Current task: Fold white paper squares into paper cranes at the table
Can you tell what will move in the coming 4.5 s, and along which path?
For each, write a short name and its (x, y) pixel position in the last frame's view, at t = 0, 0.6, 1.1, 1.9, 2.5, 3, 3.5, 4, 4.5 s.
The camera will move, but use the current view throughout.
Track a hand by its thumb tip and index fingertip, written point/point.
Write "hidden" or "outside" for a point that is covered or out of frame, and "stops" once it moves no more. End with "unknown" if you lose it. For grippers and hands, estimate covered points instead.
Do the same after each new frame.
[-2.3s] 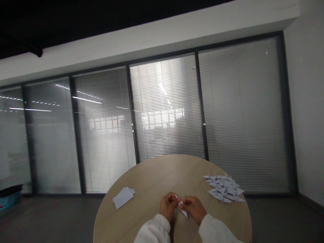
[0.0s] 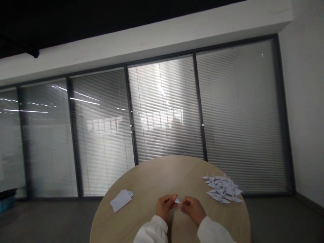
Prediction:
left hand: (176, 197)/(177, 197) (179, 198)/(179, 204) (181, 202)/(180, 195) (179, 200)/(179, 199) (179, 199)/(178, 201) (183, 203)/(179, 202) (181, 203)/(179, 201) (182, 205)/(179, 201) (182, 208)/(177, 194)

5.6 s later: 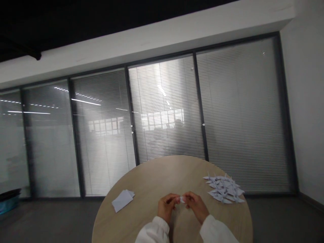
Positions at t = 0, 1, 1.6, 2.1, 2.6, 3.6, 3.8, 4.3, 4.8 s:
left hand: (179, 198)/(180, 199) (180, 199)/(180, 203) (182, 199)/(181, 206) (180, 198)/(181, 207) (182, 202)/(183, 197) (178, 198)/(180, 192) (179, 199)/(180, 195) (178, 199)/(179, 196) (181, 202)/(181, 200)

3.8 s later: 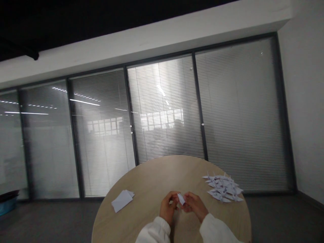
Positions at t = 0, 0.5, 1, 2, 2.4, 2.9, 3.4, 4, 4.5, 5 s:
left hand: (179, 199)/(180, 195) (178, 199)/(179, 196) (181, 202)/(181, 199) (179, 199)/(179, 199) (178, 196)/(176, 193) (176, 195)/(176, 193) (180, 198)/(179, 193) (174, 195)/(173, 192) stops
right hand: (184, 196)/(184, 199) (182, 198)/(184, 203) (183, 197)/(182, 202) (185, 198)/(188, 203) (185, 198)/(188, 203) (182, 199)/(184, 204) (181, 201)/(183, 208) (181, 200)/(182, 208) stops

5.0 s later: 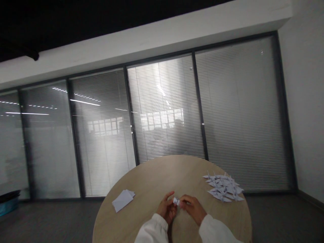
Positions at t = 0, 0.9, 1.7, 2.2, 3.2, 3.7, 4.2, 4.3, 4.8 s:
white folded paper crane: (176, 201) (176, 200) (181, 202) (181, 204) (181, 207) stops
left hand: (175, 198)/(173, 192) (173, 196)/(171, 192) (176, 195)/(177, 193) (180, 201)/(180, 201) (181, 201)/(181, 205) (182, 202)/(181, 206) (181, 202)/(178, 206) stops
right hand: (180, 202)/(180, 208) (179, 204)/(180, 210) (186, 195)/(184, 194) (185, 196)/(183, 194) (182, 202)/(181, 200) (184, 202)/(182, 204) stops

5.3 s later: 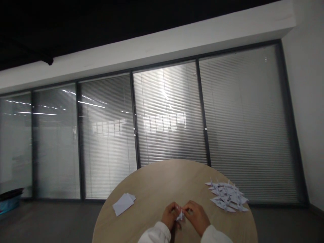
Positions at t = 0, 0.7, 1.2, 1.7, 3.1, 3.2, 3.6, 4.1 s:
white folded paper crane: (180, 215) (181, 216) (181, 215) (181, 214) (182, 206) (182, 205) (183, 207) (183, 209)
right hand: (183, 210)/(182, 213) (184, 207)/(186, 216) (183, 208)/(184, 215) (184, 207)/(185, 213) (186, 204)/(185, 209) (186, 204)/(184, 208) (187, 202)/(187, 197) (185, 205)/(186, 211)

